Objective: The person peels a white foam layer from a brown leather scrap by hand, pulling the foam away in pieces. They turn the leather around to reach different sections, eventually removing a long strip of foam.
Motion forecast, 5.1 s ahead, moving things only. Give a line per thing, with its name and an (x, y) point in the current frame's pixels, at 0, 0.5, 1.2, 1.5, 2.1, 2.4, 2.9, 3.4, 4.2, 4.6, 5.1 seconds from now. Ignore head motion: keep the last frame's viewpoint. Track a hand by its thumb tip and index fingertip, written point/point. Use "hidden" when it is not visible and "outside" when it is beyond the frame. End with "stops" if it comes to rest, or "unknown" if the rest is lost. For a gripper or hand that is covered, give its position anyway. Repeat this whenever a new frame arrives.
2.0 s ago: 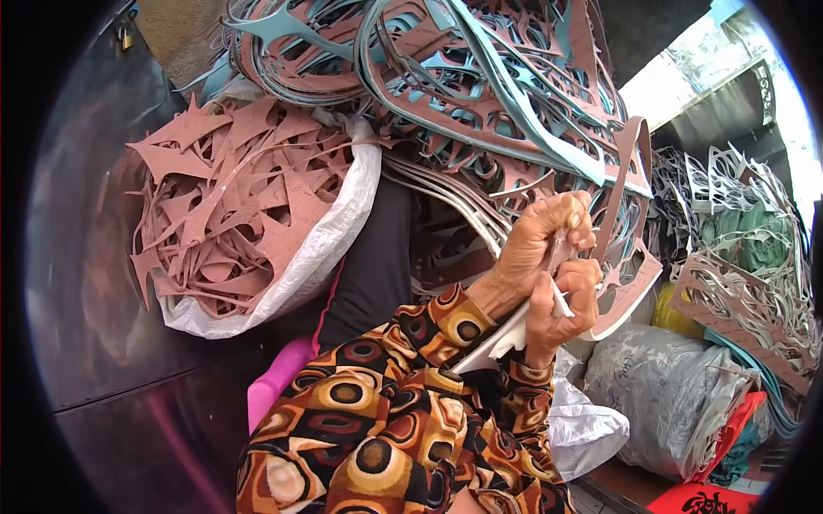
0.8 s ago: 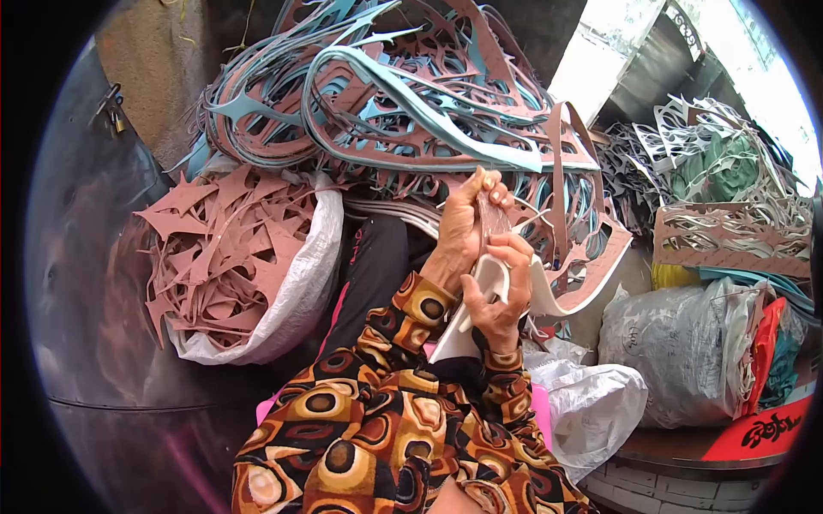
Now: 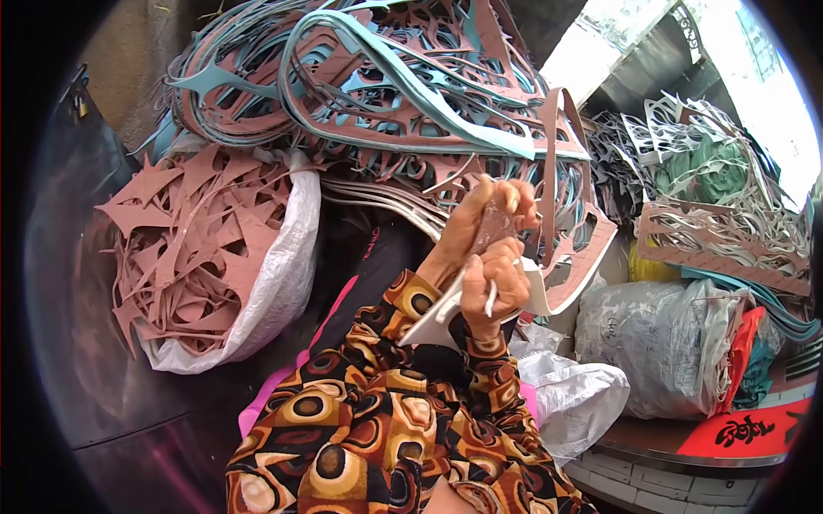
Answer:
brown leather scrap: (491, 231) (430, 195) (415, 190) (423, 203) (415, 190) (434, 197) (456, 216) (437, 202) (469, 215) stops
white foam layer: (444, 315) (436, 274) (415, 273) (427, 283) (428, 270) (432, 276) (443, 288) (442, 271) (433, 263) stops
left hand: (478, 170)/(512, 207) (375, 151)/(431, 182) (368, 145)/(412, 177) (383, 149)/(424, 191) (385, 137)/(424, 180) (407, 140)/(441, 186) (428, 145)/(458, 194) (415, 145)/(452, 189) (409, 143)/(441, 182) (417, 150)/(443, 184) (419, 148)/(445, 182)
right hand: (475, 256)/(484, 277) (441, 251)/(457, 204) (438, 215)/(449, 212) (447, 215)/(457, 220) (460, 271)/(467, 218) (479, 264)/(475, 225) (476, 259)/(486, 243) (472, 273)/(481, 261) (465, 263)/(476, 257) (465, 271)/(476, 263) (477, 255)/(483, 233)

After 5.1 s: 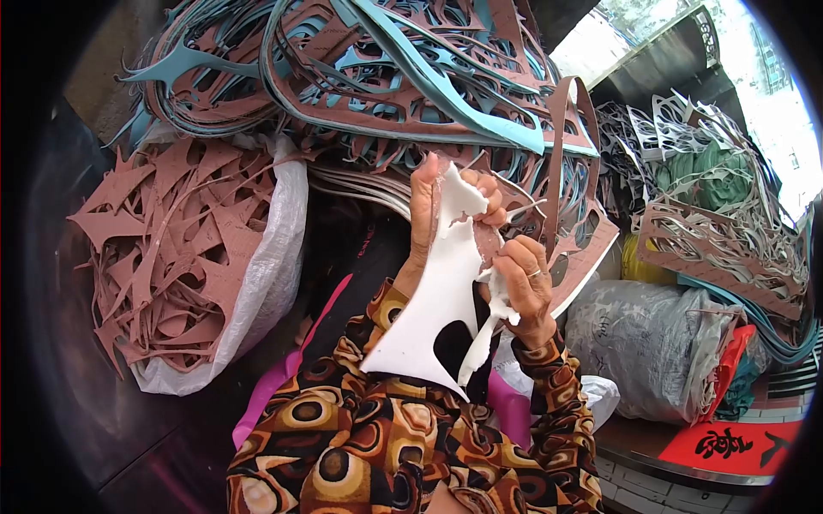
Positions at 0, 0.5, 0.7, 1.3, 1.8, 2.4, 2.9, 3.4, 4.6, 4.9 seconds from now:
brown leather scrap: (487, 240) (491, 246) (485, 242) (495, 257) (492, 250) (490, 244) (484, 243) (485, 238) (444, 235) (438, 254)
left hand: (428, 152)/(458, 198) (434, 156)/(461, 202) (424, 153)/(456, 198) (445, 172)/(471, 209) (438, 162)/(466, 201) (413, 146)/(448, 190) (403, 148)/(439, 189) (402, 145)/(438, 185) (421, 160)/(466, 206) (410, 183)/(454, 219)
right hand: (486, 277)/(496, 256) (485, 281)/(501, 276) (488, 279)/(497, 270) (492, 302)/(513, 300) (490, 286)/(503, 288) (504, 278)/(514, 266) (493, 298)/(512, 287) (500, 283)/(520, 271) (454, 301)/(512, 233) (427, 302)/(481, 247)

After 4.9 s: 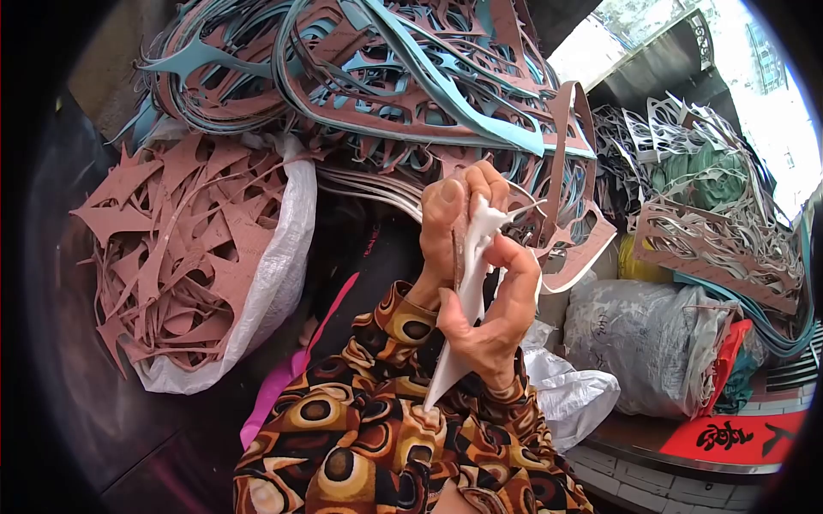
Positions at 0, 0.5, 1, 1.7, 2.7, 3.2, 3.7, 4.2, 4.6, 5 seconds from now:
brown leather scrap: (459, 244) (453, 241) (467, 240) (456, 227) (485, 236) (482, 233) stops
white foam layer: (472, 283) (466, 276) (474, 296) (468, 287) (464, 314) (461, 305) (476, 316) (473, 304) stops
left hand: (435, 178)/(472, 213) (427, 167)/(468, 204) (423, 174)/(462, 212) (424, 161)/(461, 197) (444, 156)/(473, 199) (449, 155)/(474, 194) (448, 151)/(471, 191) (448, 144)/(474, 185) (446, 153)/(472, 193) (450, 139)/(475, 179)
right hand: (445, 293)/(497, 239) (440, 282)/(499, 247) (440, 286)/(486, 254) (446, 265)/(484, 255) (459, 267)/(473, 287) (449, 273)/(476, 265) (449, 272)/(473, 273) (432, 302)/(486, 261) (420, 299)/(475, 277) (423, 291)/(478, 269)

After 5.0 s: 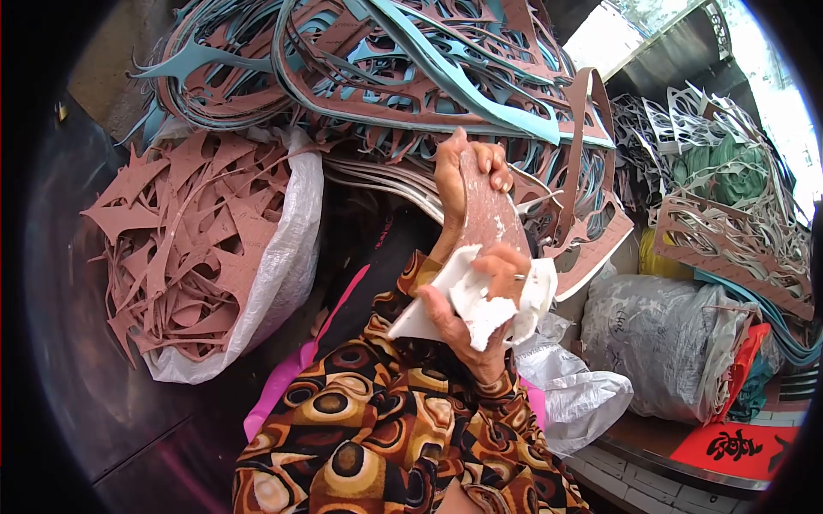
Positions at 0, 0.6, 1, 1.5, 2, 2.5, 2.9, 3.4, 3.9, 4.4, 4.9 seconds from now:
brown leather scrap: (490, 221) (508, 226) (508, 211) (512, 219) (512, 214) (532, 180) (541, 193) (528, 201) (524, 204) stops
white foam layer: (469, 298) (488, 322) (491, 296) (471, 299) (471, 299) (493, 247) (480, 245) (469, 255) (463, 261) (458, 259) (455, 261)
left hand: (451, 126)/(478, 168) (475, 130)/(493, 169) (470, 114)/(494, 154) (478, 124)/(500, 164) (479, 120)/(500, 159) (508, 173)/(520, 199) (522, 195)/(529, 219) (502, 197)/(520, 197) (500, 194)/(516, 185) (493, 196)/(512, 187) (497, 212)/(510, 191)
right hand: (420, 286)/(478, 264) (449, 278)/(478, 282) (433, 330)/(505, 241) (429, 317)/(482, 262) (439, 294)/(483, 259) (456, 255)/(508, 214) (447, 251)/(499, 222) (441, 252)/(484, 236) (441, 256)/(472, 240) (437, 255)/(467, 239) (433, 257)/(459, 238)

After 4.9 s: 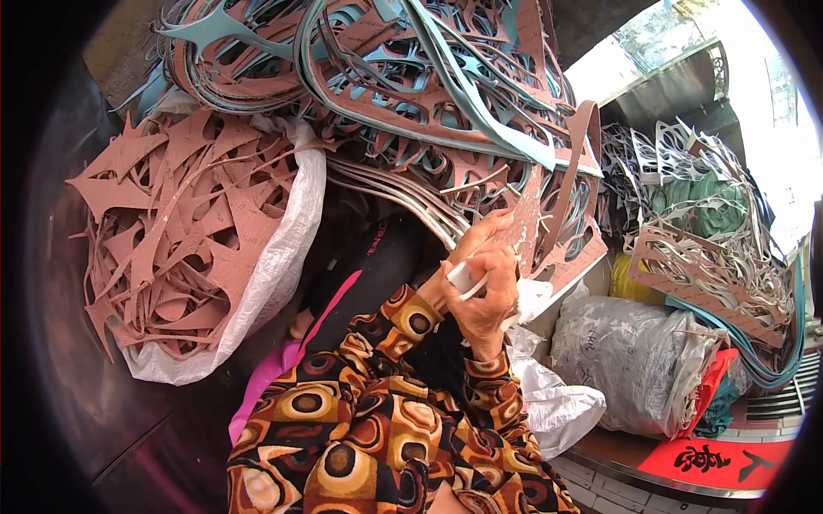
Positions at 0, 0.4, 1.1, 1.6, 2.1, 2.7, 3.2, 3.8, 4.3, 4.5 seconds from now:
brown leather scrap: (522, 227) (523, 226) (514, 225) (483, 236) (484, 242) (485, 242) (488, 246) (506, 237) (521, 237) (521, 241)
white foam layer: (464, 278) (457, 276) (463, 277) (447, 296) (448, 301) (445, 298) (446, 302) (461, 293) (481, 292) (479, 296)
left hand: (502, 233)/(515, 214) (496, 216)/(511, 214) (502, 215)/(512, 208) (482, 210)/(506, 189) (480, 210)/(504, 191) (484, 212)/(508, 192) (489, 220)/(512, 203) (517, 204)/(530, 188) (536, 197)/(547, 184) (536, 207)/(547, 195)
right hand: (441, 271)/(473, 256) (434, 272)/(464, 261) (482, 281)/(498, 246) (467, 281)/(475, 267) (467, 289)/(474, 290) (474, 282)/(475, 287) (470, 298)/(476, 297) (448, 305)/(477, 278) (466, 297)/(495, 279) (465, 301)/(493, 286)

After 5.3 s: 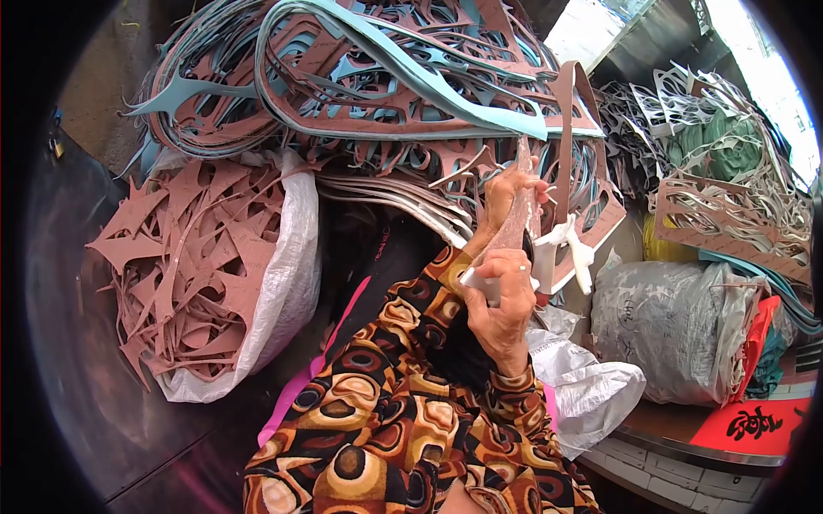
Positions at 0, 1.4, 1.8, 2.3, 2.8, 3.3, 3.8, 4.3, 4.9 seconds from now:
brown leather scrap: (514, 224) (502, 217) (498, 223) (501, 182) (479, 201) (483, 209) stops
white foam layer: (481, 283) (476, 266) (471, 270) (458, 225) (435, 265) (459, 280) (469, 292) (475, 300) (472, 309)
left hand: (527, 178)/(531, 162) (512, 170)/(520, 165) (514, 168)/(524, 163) (429, 134)/(460, 187) (417, 146)/(431, 195) (434, 152)/(442, 197) (438, 150)/(448, 194) (443, 147)/(450, 190) (448, 148)/(455, 192)
right hand: (466, 283)/(482, 272) (476, 271)/(491, 253) (466, 273)/(486, 269) (444, 229)/(466, 211) (441, 272)/(449, 269) (451, 254)/(460, 253) (455, 267)/(465, 269) (456, 274)/(472, 272) (453, 291)/(467, 284)

